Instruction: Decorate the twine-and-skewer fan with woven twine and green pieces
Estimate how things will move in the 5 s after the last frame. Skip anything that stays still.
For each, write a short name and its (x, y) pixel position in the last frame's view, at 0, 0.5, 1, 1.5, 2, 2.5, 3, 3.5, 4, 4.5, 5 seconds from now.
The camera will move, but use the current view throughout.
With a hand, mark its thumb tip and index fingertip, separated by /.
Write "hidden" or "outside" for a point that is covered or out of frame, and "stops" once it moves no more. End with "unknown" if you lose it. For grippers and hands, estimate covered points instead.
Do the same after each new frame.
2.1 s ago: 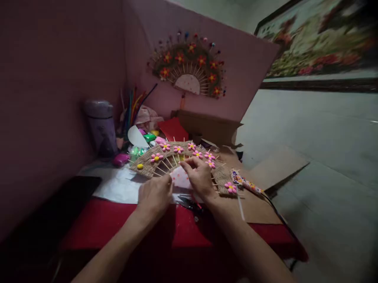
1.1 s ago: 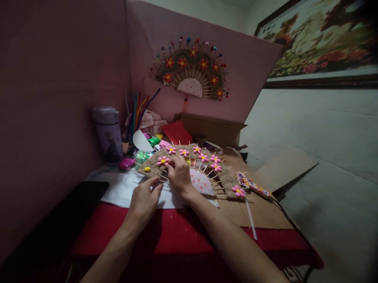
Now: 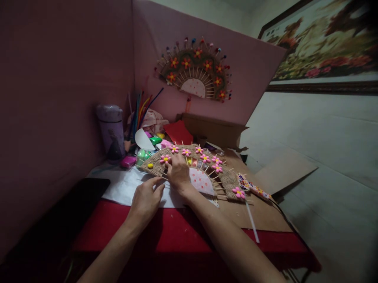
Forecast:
left hand: (163, 184)/(164, 178) (163, 184)/(164, 178) (162, 177)/(158, 177) (161, 176)/(161, 175) (162, 175)/(161, 172) (162, 175)/(164, 173) (163, 175)/(161, 174) (164, 175)/(164, 173) (165, 176)/(157, 175) (166, 175)/(163, 171) (166, 175)/(164, 171)
right hand: (168, 162)/(167, 163) (173, 167)/(167, 165) (175, 169)/(169, 169) (175, 170)/(167, 165) (175, 166)/(168, 162) (176, 166)/(167, 159) (169, 169)/(166, 166) (165, 172)/(165, 163) (162, 167)/(162, 163) (167, 166)/(166, 157) (171, 168)/(167, 162)

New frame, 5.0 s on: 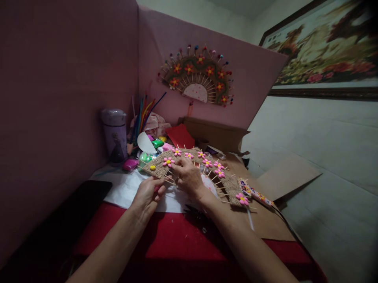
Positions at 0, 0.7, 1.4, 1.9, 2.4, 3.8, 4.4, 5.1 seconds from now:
pink clay lump: (157, 189) (159, 190) (170, 184) (178, 188) (174, 187) (172, 201) (172, 200) (173, 196)
left hand: (167, 179)/(166, 175) (169, 174)/(169, 183) (175, 177)/(174, 175) (184, 182)/(182, 185) (186, 186)/(178, 186) (185, 185)/(183, 192) (185, 185)/(183, 192) (182, 184)/(183, 187)
right hand: (173, 171)/(169, 166) (176, 184)/(177, 169) (180, 191)/(179, 183) (182, 189)/(180, 189) (180, 191)/(180, 188) (183, 189)/(182, 183) (183, 190)/(182, 187) (185, 187)/(183, 186)

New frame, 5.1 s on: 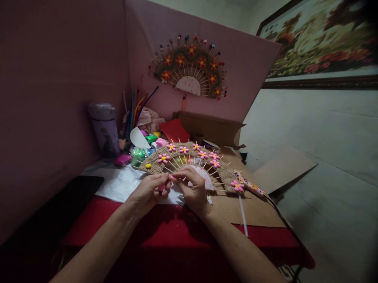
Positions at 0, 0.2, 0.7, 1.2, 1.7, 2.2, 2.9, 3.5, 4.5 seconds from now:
pink clay lump: (162, 188) (161, 185) (161, 189) (160, 190) (160, 190) (167, 181) (167, 181) (165, 182) (161, 193)
left hand: (171, 175)/(173, 179) (168, 178)/(171, 173) (172, 177)/(171, 182) (173, 178)/(172, 180) (172, 175)/(169, 185) (171, 176)/(171, 174) (172, 172)/(172, 178) (170, 171)/(167, 178) (173, 176)/(168, 185)
right hand: (174, 178)/(172, 177) (175, 179)/(174, 179) (175, 180)/(172, 179) (172, 181)/(171, 178) (173, 182)/(169, 178) (172, 181)/(169, 180) (169, 182)/(169, 187) (171, 176)/(170, 176) (171, 180)/(174, 178)

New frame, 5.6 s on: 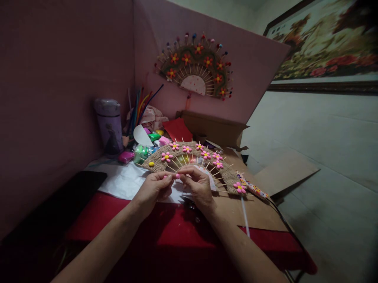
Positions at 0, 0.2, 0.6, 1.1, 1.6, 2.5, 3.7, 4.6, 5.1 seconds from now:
left hand: (178, 175)/(178, 179) (176, 173)/(169, 185) stops

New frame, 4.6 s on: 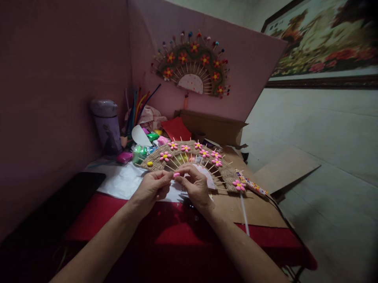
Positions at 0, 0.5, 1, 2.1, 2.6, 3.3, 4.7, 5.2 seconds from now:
small pink clay petal: (177, 175) (175, 176) (173, 176) (175, 175) (174, 175) (173, 175) (154, 165) (153, 164)
left hand: (174, 172)/(169, 182) (175, 173)/(168, 184) (174, 171)/(168, 183) (174, 172)/(171, 179) (173, 172)/(169, 178) (167, 167)/(165, 173) (146, 169)/(143, 165) (146, 169)/(144, 165)
right hand: (175, 176)/(176, 177) (174, 177)/(175, 176) (176, 178)/(173, 177) (174, 178)/(175, 177) (176, 177)/(175, 175) (175, 174)/(176, 175) (154, 165)/(154, 166) (154, 165)/(153, 167)

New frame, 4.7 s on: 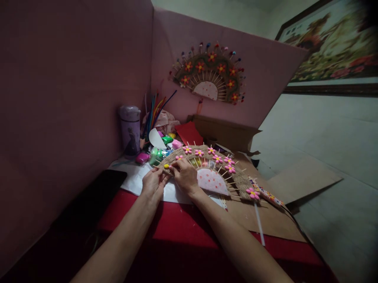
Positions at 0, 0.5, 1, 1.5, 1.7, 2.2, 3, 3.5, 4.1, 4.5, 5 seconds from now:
twine-and-skewer fan with pink flowers: (204, 165) (204, 165) (204, 165) (204, 165) (204, 165) (204, 165) (207, 161) (213, 162) stops
small pink clay petal: (171, 167) (170, 166) (170, 167) (170, 166) (170, 167) (171, 164) (173, 159) (179, 160) hidden hidden hidden
left hand: (164, 170)/(162, 165) (164, 170)/(162, 165) (164, 169)/(163, 165) (164, 169)/(162, 165) (164, 170)/(163, 166) (164, 170)/(163, 165) (167, 160)/(166, 156) (172, 158)/(173, 158) (189, 159)/(192, 149) (191, 160)/(188, 158) (191, 166)/(186, 166)
right hand: (171, 167)/(171, 168) (170, 166)/(170, 168) (175, 174)/(170, 169) (175, 175)/(169, 168) (174, 175)/(168, 168) (173, 176)/(168, 167) (179, 175)/(173, 165) (180, 168)/(177, 163) (186, 163)/(185, 160) (186, 162)/(184, 161) (186, 168)/(185, 170)

